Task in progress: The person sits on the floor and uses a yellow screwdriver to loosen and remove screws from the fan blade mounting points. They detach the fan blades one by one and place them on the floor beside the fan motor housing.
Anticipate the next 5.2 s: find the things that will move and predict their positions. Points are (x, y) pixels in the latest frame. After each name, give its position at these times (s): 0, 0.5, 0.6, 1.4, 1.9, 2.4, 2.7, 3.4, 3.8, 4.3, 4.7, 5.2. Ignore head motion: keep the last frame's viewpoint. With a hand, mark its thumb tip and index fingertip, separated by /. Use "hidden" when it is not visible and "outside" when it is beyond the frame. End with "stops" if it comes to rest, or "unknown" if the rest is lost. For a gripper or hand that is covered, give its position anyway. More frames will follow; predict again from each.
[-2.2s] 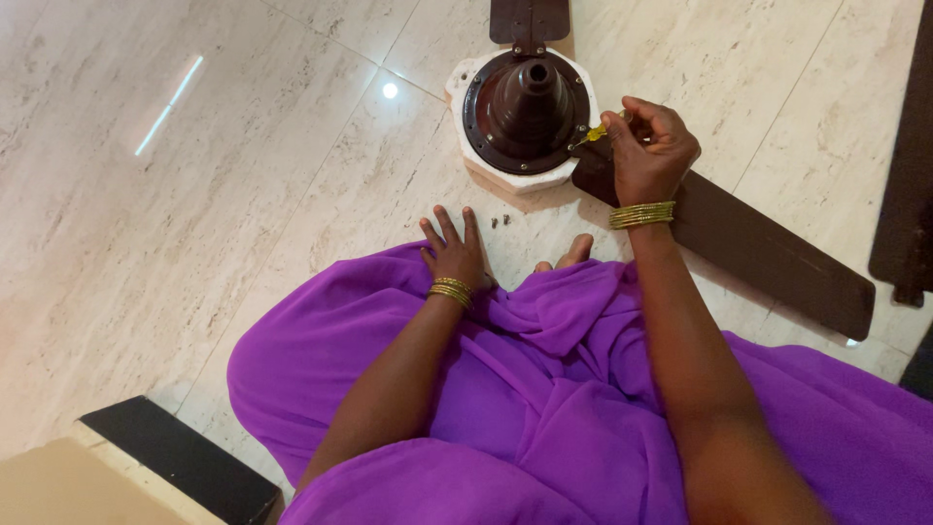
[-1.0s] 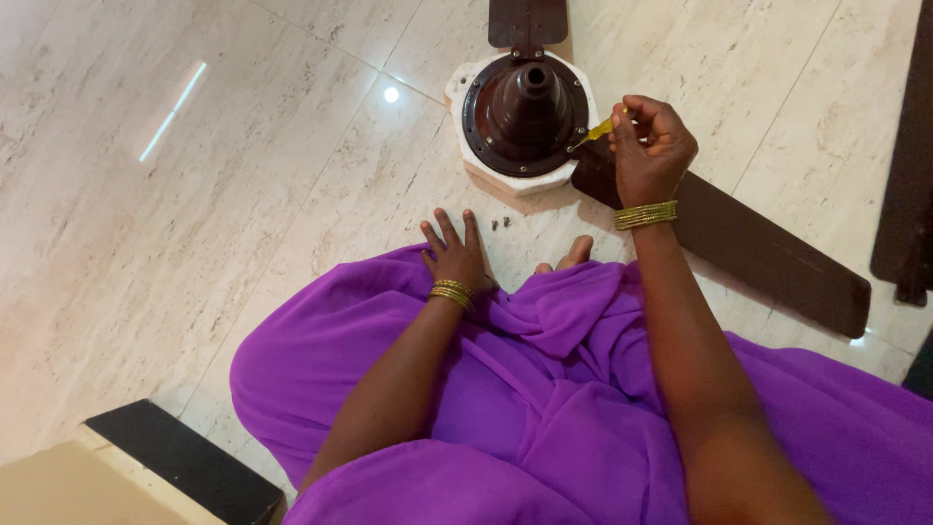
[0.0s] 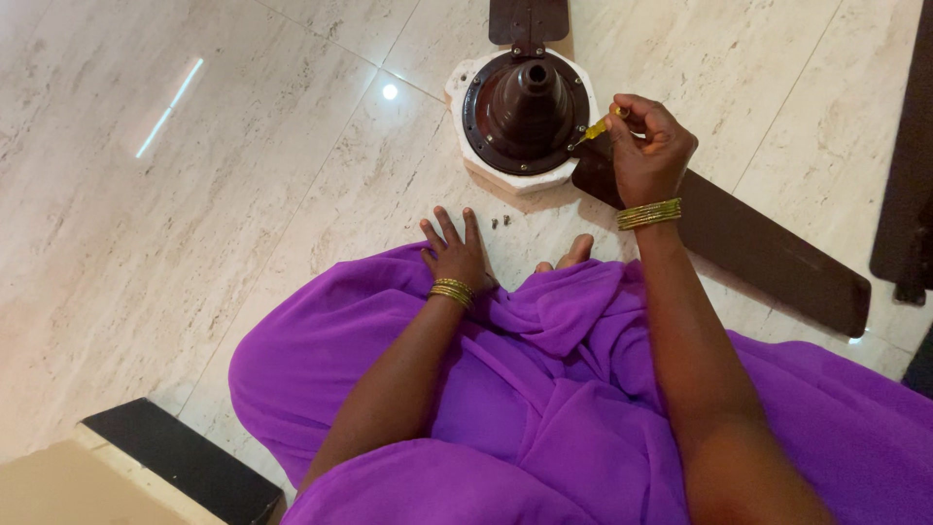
right hand: (607, 115)/(617, 97) (592, 122)/(613, 120) (594, 120)/(613, 122) (607, 117)/(617, 88) (605, 118)/(622, 100) (599, 125)/(601, 103) (589, 123)/(604, 106) (602, 123)/(603, 102) (601, 117)/(616, 99) (599, 117)/(607, 101) (610, 117)/(613, 101) (615, 114)/(624, 102)

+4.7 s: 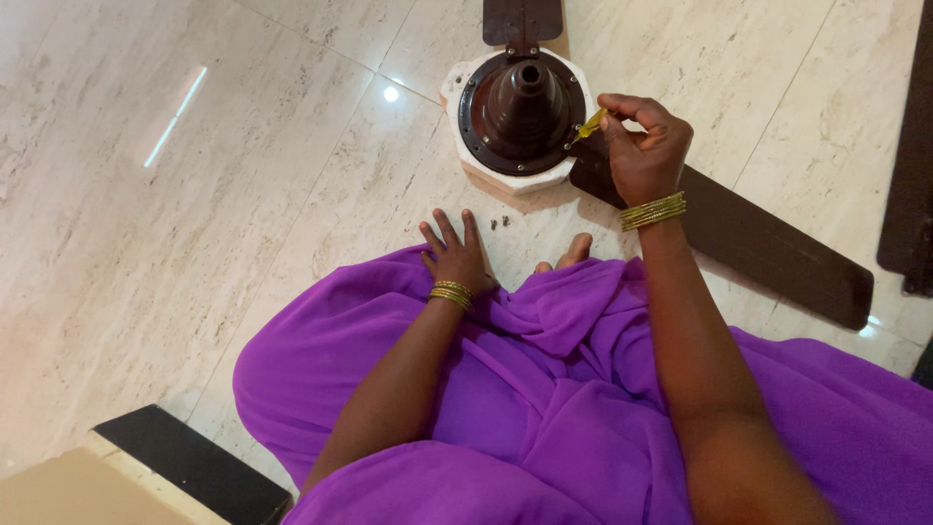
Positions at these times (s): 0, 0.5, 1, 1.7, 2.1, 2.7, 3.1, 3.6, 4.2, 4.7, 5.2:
right hand: (603, 117)/(605, 101) (607, 113)/(616, 101) (610, 114)/(614, 101) (607, 123)/(615, 108) (609, 128)/(614, 116) (613, 132)/(621, 121) (627, 127)/(627, 112) (618, 116)/(627, 99) (604, 104)/(613, 86) (606, 108)/(618, 87) (614, 104)/(631, 83)

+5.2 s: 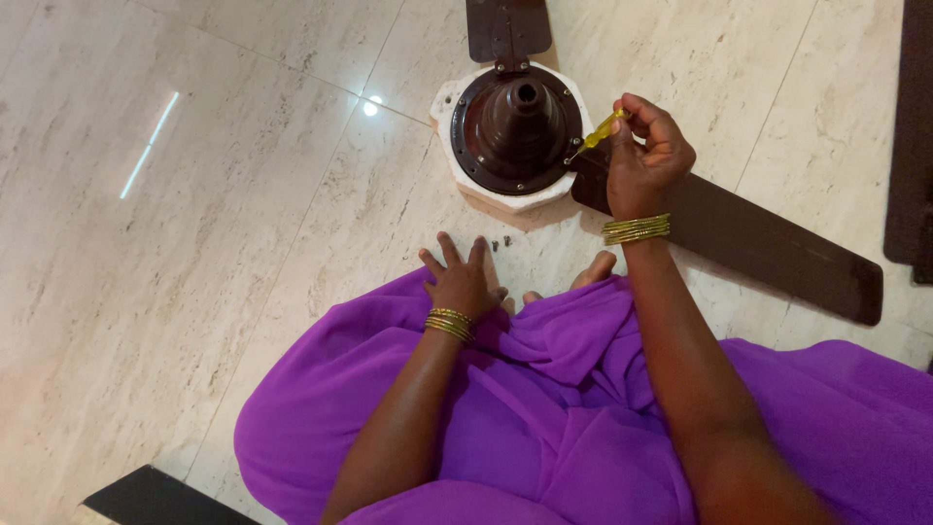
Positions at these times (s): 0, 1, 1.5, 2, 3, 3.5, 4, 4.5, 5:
yellow screwdriver: (598, 134) (590, 136) (590, 138) hidden hidden (635, 226) stops
right hand: (612, 119)/(629, 97) (602, 122)/(615, 97) (609, 121)/(615, 97) (576, 146)/(586, 144) (558, 172)/(566, 156) (560, 167)/(570, 166) (557, 167)/(577, 165) (562, 171)/(565, 160) (556, 166)/(573, 168)

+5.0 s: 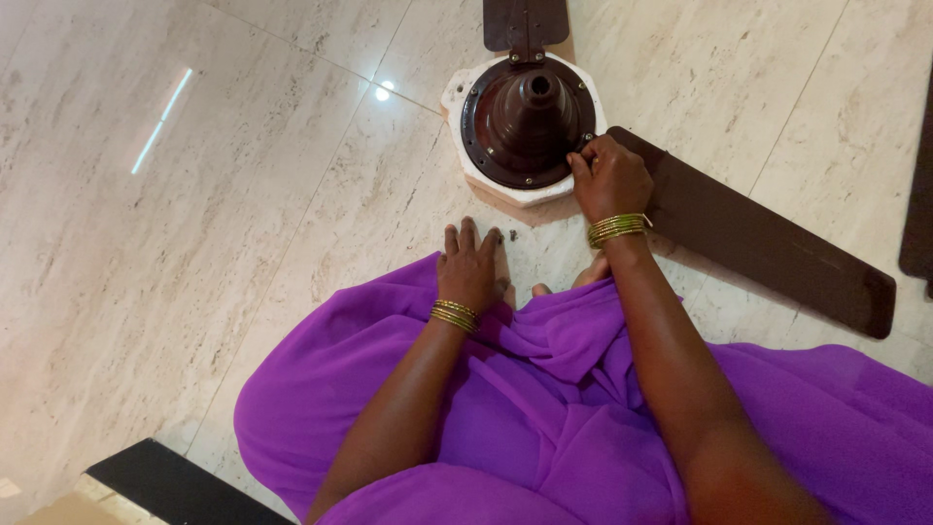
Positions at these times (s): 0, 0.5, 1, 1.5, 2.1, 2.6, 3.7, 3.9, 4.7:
yellow screwdriver: (647, 220) (645, 220) (614, 225) (588, 230) (591, 232) (621, 138) (615, 126) stops
small metal screw: (574, 155) (579, 154) (516, 214) (506, 232) stops
right hand: (569, 155)/(587, 157) (574, 155)/(579, 148) (520, 221)/(519, 213) (506, 235)/(507, 231) (501, 238)/(509, 228) (605, 148)/(595, 113) (624, 116)/(636, 96) (622, 116)/(637, 96) (614, 112)/(633, 87)

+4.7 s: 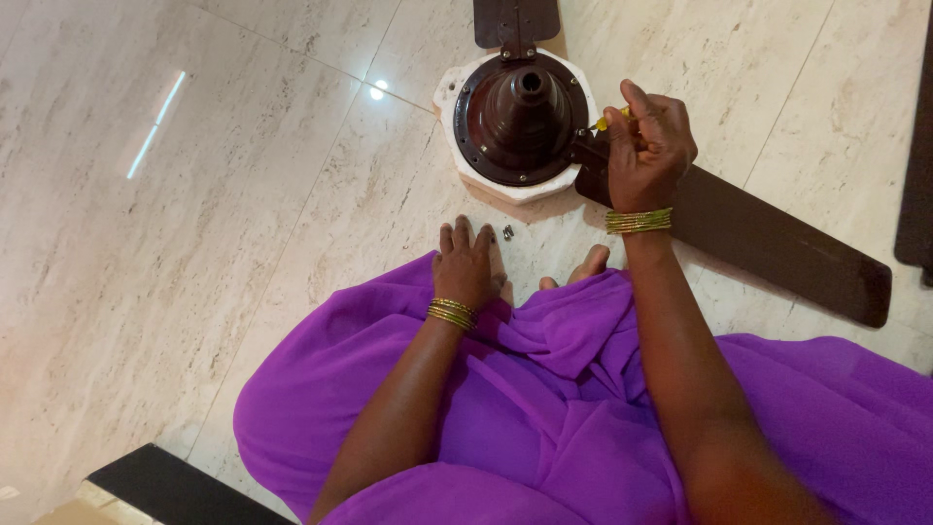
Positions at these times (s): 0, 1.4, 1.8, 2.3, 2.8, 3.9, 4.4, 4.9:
right hand: (609, 108)/(627, 83) (624, 104)/(638, 77) (616, 103)/(638, 92) (624, 102)/(637, 90) (627, 102)/(647, 100) (613, 110)/(615, 98) (621, 102)/(643, 95) (620, 102)/(631, 94)

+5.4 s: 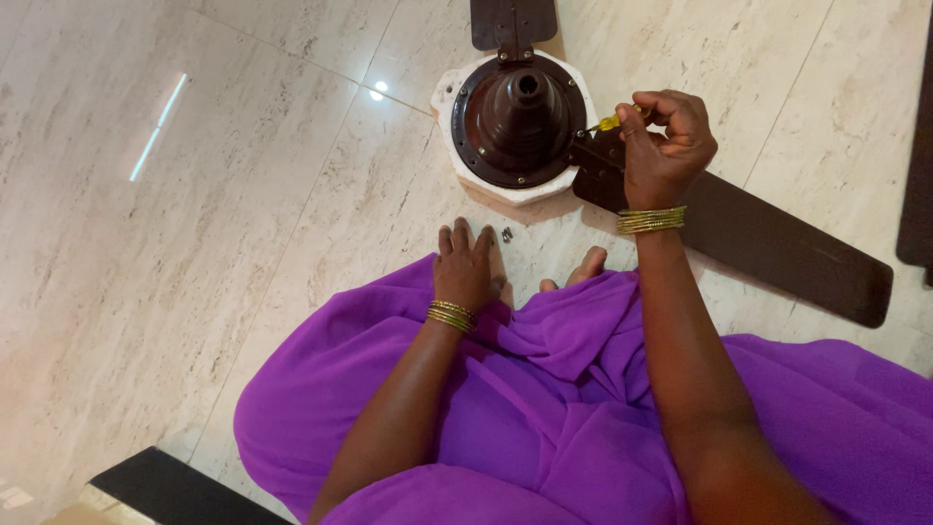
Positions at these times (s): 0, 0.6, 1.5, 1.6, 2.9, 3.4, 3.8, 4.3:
right hand: (619, 104)/(638, 96) (616, 107)/(642, 107) (634, 98)/(652, 92) (636, 98)/(648, 92) (642, 98)/(650, 86) (639, 102)/(655, 89) (630, 100)/(647, 98) (626, 102)/(642, 94)

